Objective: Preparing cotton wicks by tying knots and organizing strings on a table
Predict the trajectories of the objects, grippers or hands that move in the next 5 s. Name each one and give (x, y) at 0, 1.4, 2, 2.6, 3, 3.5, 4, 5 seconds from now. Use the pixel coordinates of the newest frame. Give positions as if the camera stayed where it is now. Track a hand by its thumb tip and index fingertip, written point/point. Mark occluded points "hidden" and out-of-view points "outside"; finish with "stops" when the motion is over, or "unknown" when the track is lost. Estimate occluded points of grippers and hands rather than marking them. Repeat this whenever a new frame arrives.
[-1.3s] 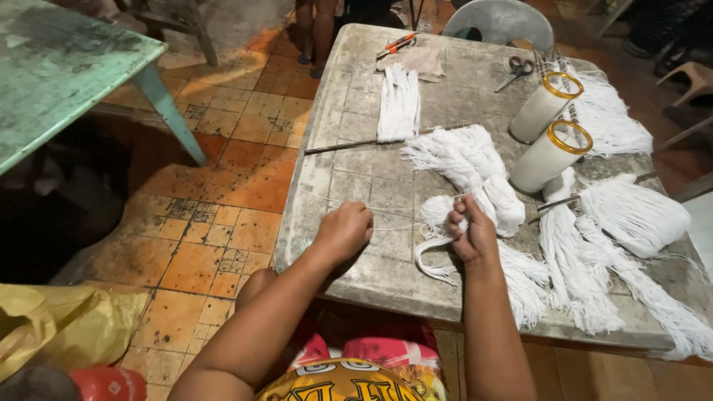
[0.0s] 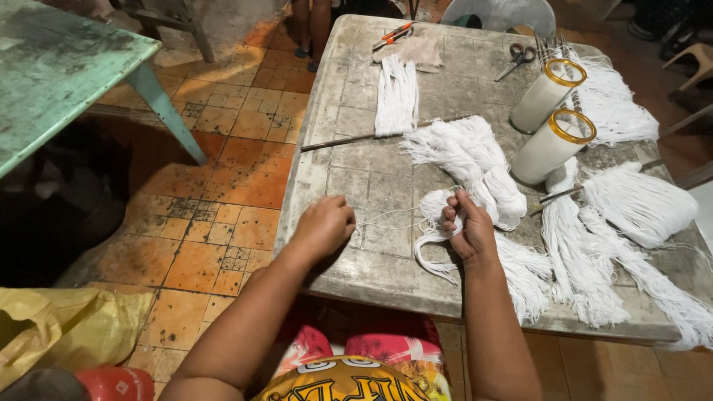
small bunch of knotted white wicks: (435, 238) (421, 225) (388, 270) (422, 224) (426, 225) (410, 237) (423, 235) (484, 211)
single white cotton string: (390, 218) (392, 220) (394, 247) (391, 216) (387, 216) (400, 221) hidden hidden
left hand: (351, 230)/(346, 228) (392, 224)/(396, 209) (393, 248)/(394, 241) (384, 218)/(384, 213) (381, 215)/(383, 211) (386, 219)/(388, 213) (405, 257)/(411, 242) (392, 178)/(394, 181)
right hand: (460, 189)/(458, 196) (389, 220)/(390, 216) (378, 222)/(364, 223) (395, 214)/(395, 217) (396, 219)/(392, 213) (424, 212)/(417, 220) (381, 236)/(428, 162) (462, 200)/(477, 186)

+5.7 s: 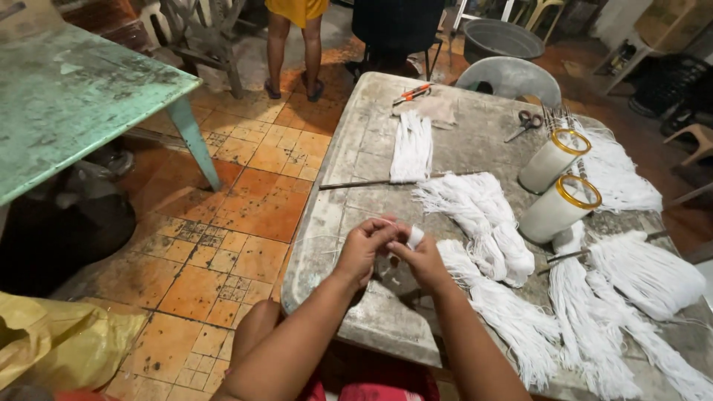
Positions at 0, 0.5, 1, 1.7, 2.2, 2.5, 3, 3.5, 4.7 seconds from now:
small bunch of knotted white wicks: (414, 237) (437, 266) (437, 267) (432, 270) (465, 230) (443, 234) (449, 242) (439, 240) (458, 237)
single white cotton string: (390, 225) (393, 219) (390, 220) (380, 241) (366, 228) (396, 242) (424, 234) (419, 243) (429, 227)
left hand: (398, 225)/(393, 225) (337, 221)/(334, 221) (343, 226)/(337, 222) (325, 246)/(320, 244) (305, 225)/(299, 223) (401, 208)/(394, 203) (427, 234)/(429, 226) (426, 239)/(425, 230) (426, 225)/(424, 222)
right hand: (387, 244)/(386, 231) (449, 215)/(445, 219) (453, 217)/(451, 218) (439, 221)/(434, 224) (440, 217)/(446, 217) (417, 227)/(420, 227) (420, 234)/(423, 231) (424, 237)/(416, 240) (431, 228)/(432, 225)

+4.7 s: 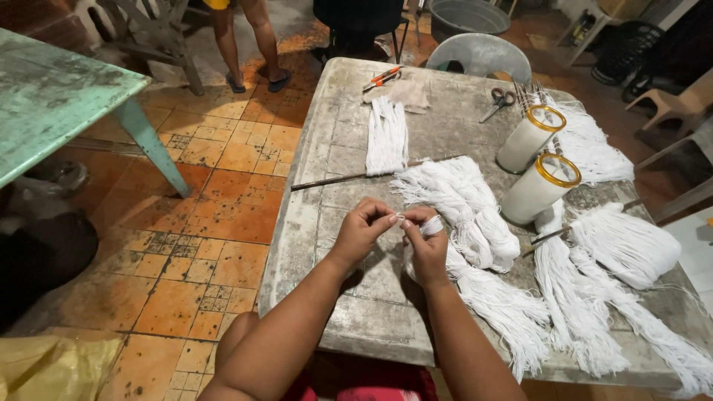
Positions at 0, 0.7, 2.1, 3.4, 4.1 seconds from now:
small bunch of knotted white wicks: (430, 226) (399, 242) (476, 255) (414, 237) (419, 243)
single white cotton string: hidden hidden (410, 244) (379, 227) (356, 251)
left hand: (397, 217)/(395, 214) (402, 219)/(402, 214) (406, 243)/(413, 238) (357, 240)/(356, 247) (296, 258)/(297, 255)
right hand: (402, 219)/(402, 217) (380, 263)/(376, 218) (453, 250)/(456, 233) (413, 201)/(409, 209) (427, 198)/(427, 202)

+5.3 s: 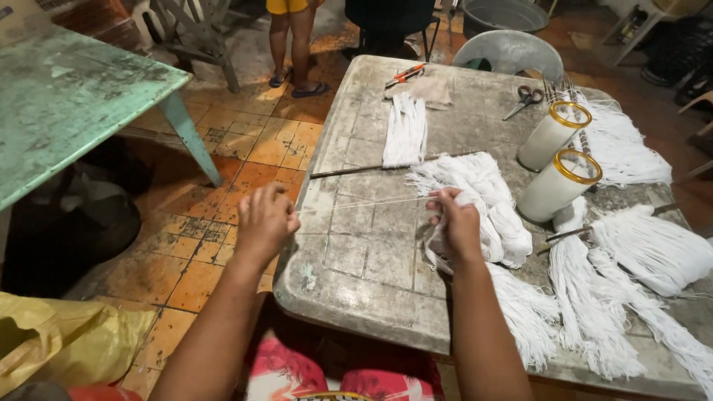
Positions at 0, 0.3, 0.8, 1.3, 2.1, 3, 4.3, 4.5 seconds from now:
small bunch of knotted white wicks: (438, 232) (422, 210) (418, 212) (425, 212) (421, 215) (426, 214) (415, 229) (412, 231)
single white cotton string: (362, 204) (366, 201) (394, 211) (395, 212) (392, 209) (397, 209) (408, 208) (406, 210)
left hand: (292, 217)/(287, 217) (338, 218)/(337, 215) (399, 213)/(399, 206) (397, 215)/(395, 213) (391, 206)/(388, 202) (395, 211)/(393, 209) (399, 211)/(398, 204) (399, 212)/(398, 206)
right hand: (440, 192)/(438, 194) (389, 213)/(401, 209) (390, 215)/(392, 211) (397, 211)/(399, 211) (394, 214)/(396, 213) (397, 214)/(399, 208) (423, 203)/(416, 204) (419, 203)/(409, 201)

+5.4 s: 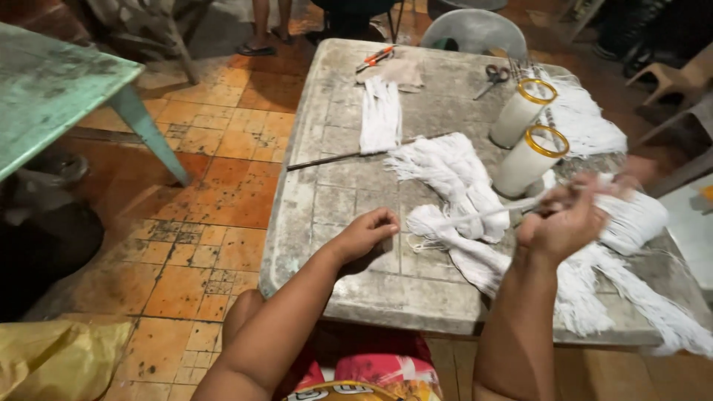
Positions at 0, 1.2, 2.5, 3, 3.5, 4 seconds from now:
small bunch of knotted white wicks: (513, 207) (439, 193) (453, 203) (424, 192) (451, 190) (439, 193)
single white cotton string: hidden (232, 163) (258, 166) (382, 182) (392, 194) (360, 212)
left hand: (397, 228)/(396, 229) (283, 142)/(300, 148) (192, 165)/(198, 160) (369, 163)/(369, 163) (402, 211)/(405, 213) (304, 246)/(302, 248)
right hand: (596, 179)/(577, 184) (404, 193)/(409, 180) (493, 182)/(487, 178) (400, 192)/(401, 193) (429, 185)/(427, 188) (422, 189)/(418, 193)

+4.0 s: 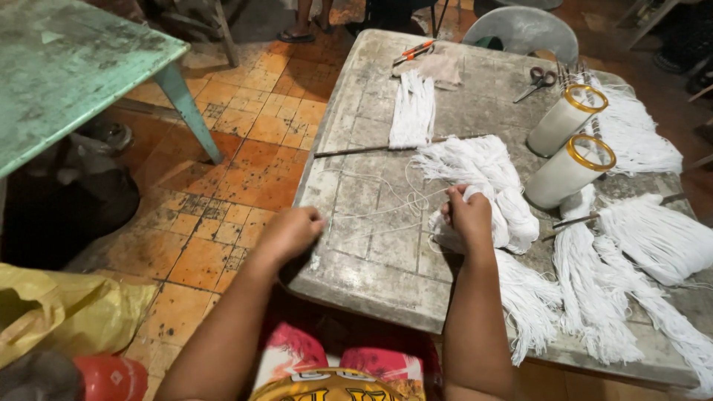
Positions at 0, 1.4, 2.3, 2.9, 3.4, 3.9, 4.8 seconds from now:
small bunch of knotted white wicks: (468, 196) (460, 187) (416, 201) (425, 193) (429, 193) (439, 196) (466, 200)
single white cotton string: (384, 207) (388, 215) (405, 186) (396, 190) (398, 185) (401, 189) (417, 190)
left hand: (325, 234)/(323, 236) (335, 240)/(334, 234) (401, 187)/(411, 179) (399, 191)/(396, 183) (396, 184)/(392, 178) (400, 192)/(398, 187) (411, 197)/(411, 190)
right hand: (451, 191)/(446, 194) (444, 186)/(440, 194) (391, 200)/(396, 196) (403, 188)/(400, 194) (404, 189)/(402, 190) (409, 192)/(412, 188) (431, 185)/(460, 143)

